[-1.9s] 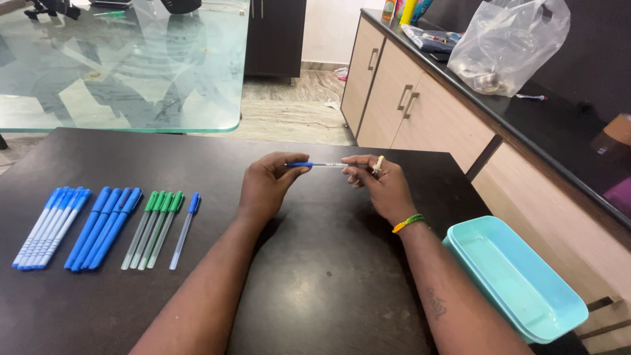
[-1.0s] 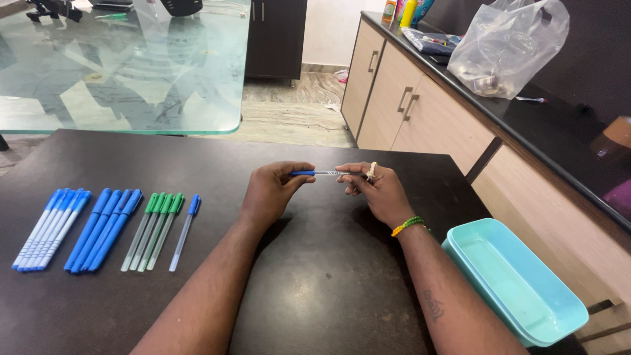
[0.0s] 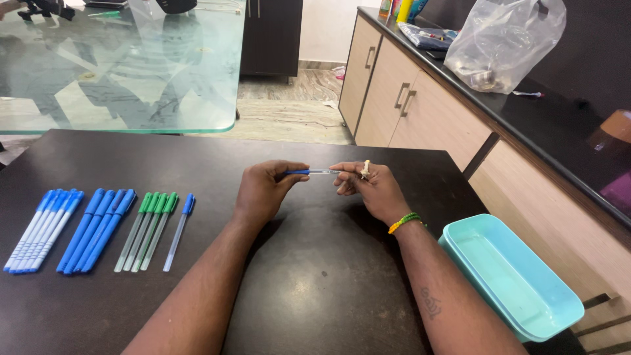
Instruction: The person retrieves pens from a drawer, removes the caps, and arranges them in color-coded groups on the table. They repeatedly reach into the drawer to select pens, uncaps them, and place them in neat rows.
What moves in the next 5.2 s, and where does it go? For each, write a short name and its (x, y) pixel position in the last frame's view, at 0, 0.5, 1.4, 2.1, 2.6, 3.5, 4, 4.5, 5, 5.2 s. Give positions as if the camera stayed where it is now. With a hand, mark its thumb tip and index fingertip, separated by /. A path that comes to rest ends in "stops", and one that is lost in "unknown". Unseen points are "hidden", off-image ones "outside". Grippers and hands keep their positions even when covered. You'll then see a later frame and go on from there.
clear pen with blue cap: (321, 172) (321, 171) (322, 171) (312, 177) (314, 189) (307, 220) (293, 226) (212, 166) (193, 202) (191, 207)
left hand: (304, 177)/(304, 166) (304, 177)/(304, 166) (305, 178)/(305, 168) (301, 165)/(311, 164) (317, 183)/(317, 198) (241, 263)/(253, 248) (149, 265)/(152, 250) (156, 253)/(156, 240) (159, 257)/(163, 243) (157, 257)/(163, 241)
right hand: (344, 173)/(333, 169) (345, 174)/(334, 169) (346, 175)/(334, 167) (333, 180)/(323, 180) (335, 178)/(328, 170) (332, 194)/(323, 191) (317, 199)/(306, 197) (226, 158)/(222, 153) (213, 189)/(208, 185) (213, 190)/(205, 189)

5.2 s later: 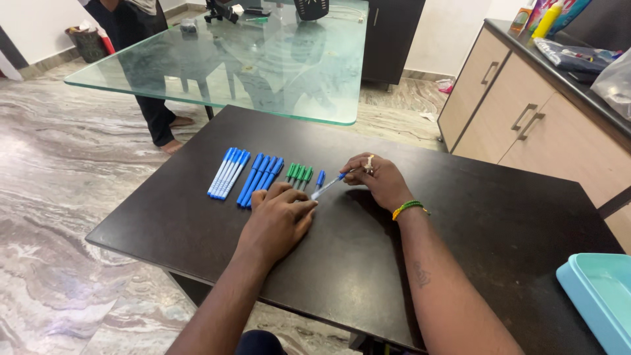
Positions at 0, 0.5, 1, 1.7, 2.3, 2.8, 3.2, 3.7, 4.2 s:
clear pen with blue cap: (330, 183) (327, 201) (326, 204) (320, 197) stops
right hand: (350, 174)/(344, 172) (350, 179)/(342, 180) (340, 184)/(332, 177) (329, 185)/(326, 176) (328, 183)/(323, 173) stops

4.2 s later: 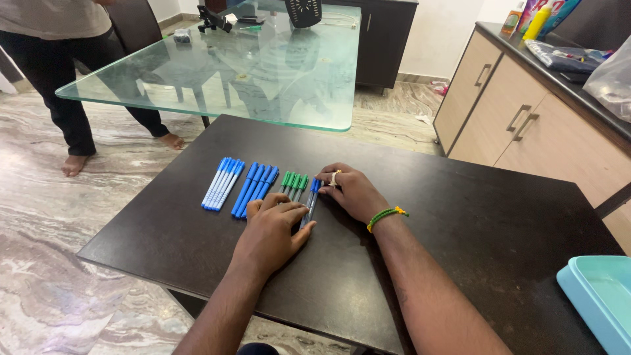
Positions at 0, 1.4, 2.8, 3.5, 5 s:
left hand: (312, 226)/(306, 210) (352, 255)/(364, 242) (454, 341)/(469, 307) outside outside
right hand: (320, 190)/(316, 180) (358, 217)/(356, 199) (483, 342)/(472, 310) outside outside

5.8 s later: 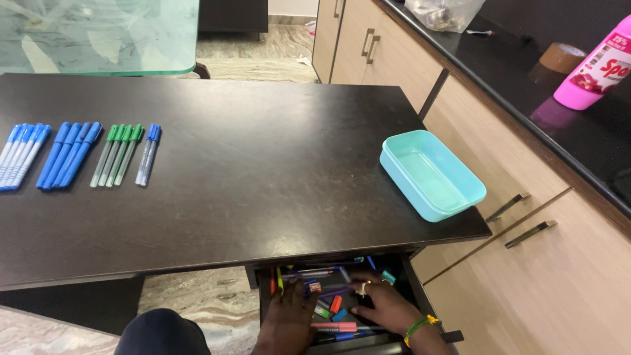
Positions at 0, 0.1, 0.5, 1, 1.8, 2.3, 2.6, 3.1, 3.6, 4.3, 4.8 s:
left hand: (313, 329)/(316, 288) (315, 331)/(315, 293) (305, 333)/(311, 328) (303, 310)/(313, 299) (317, 311)/(322, 300) (325, 287)/(321, 260) (318, 283)/(321, 255) (323, 284)/(346, 271) (292, 305)/(299, 288) (299, 324)/(296, 316) (282, 306)/(281, 302)
right hand: (354, 310)/(348, 289) (351, 312)/(346, 297) (350, 335)/(346, 323) (356, 294)/(352, 286) (356, 305)/(350, 296) (364, 293)/(366, 279) (362, 292)/(359, 268) (363, 296)/(355, 282) (359, 308)/(348, 290) (359, 314)/(352, 301) (351, 311)/(346, 303)

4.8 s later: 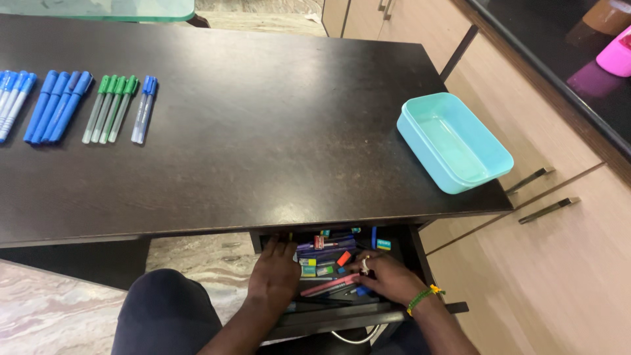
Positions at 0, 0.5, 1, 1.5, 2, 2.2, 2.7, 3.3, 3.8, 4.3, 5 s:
left hand: (286, 274)/(284, 270) (294, 272)/(301, 258) (295, 274)/(307, 257) (300, 280)/(306, 264) (301, 281)/(302, 269) (303, 273)/(308, 261) (301, 286)/(304, 258) (302, 288)/(299, 260) (290, 266)/(298, 235) (303, 275)/(302, 249) (308, 287)/(301, 280)
right hand: (356, 280)/(351, 273) (359, 273)/(355, 268) (362, 274)/(351, 258) (365, 272)/(354, 261) (359, 270)/(348, 253) (360, 279)/(351, 248) (362, 280)/(347, 248) (323, 255)/(309, 247) (362, 249)/(350, 234) (384, 248)/(372, 229) (380, 264)/(378, 255)

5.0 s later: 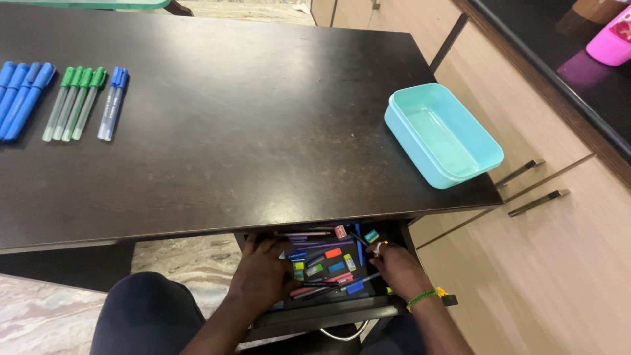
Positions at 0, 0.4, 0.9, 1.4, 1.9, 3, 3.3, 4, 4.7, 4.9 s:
translucent grey-purple pen: (308, 234) (308, 234) (308, 234) (304, 236) (313, 241) (314, 239) (314, 241) (321, 255) (319, 218) (286, 164)
left hand: (297, 285)/(289, 278) (291, 302)/(285, 281) (290, 287)/(290, 283) (294, 275)/(283, 244) (282, 268)/(281, 247) (287, 267)/(293, 261) (289, 269)/(292, 252) (303, 268)/(305, 253) (335, 230)/(334, 215) (299, 173)/(298, 162)
right hand: (370, 261)/(368, 252) (357, 293)/(351, 283) (354, 285)/(340, 268) (324, 246)/(309, 235) (331, 244)/(326, 234) (340, 254)/(332, 241) (331, 252)/(328, 246) (326, 261)/(325, 254) (340, 223)/(344, 177) (310, 177)/(307, 158)

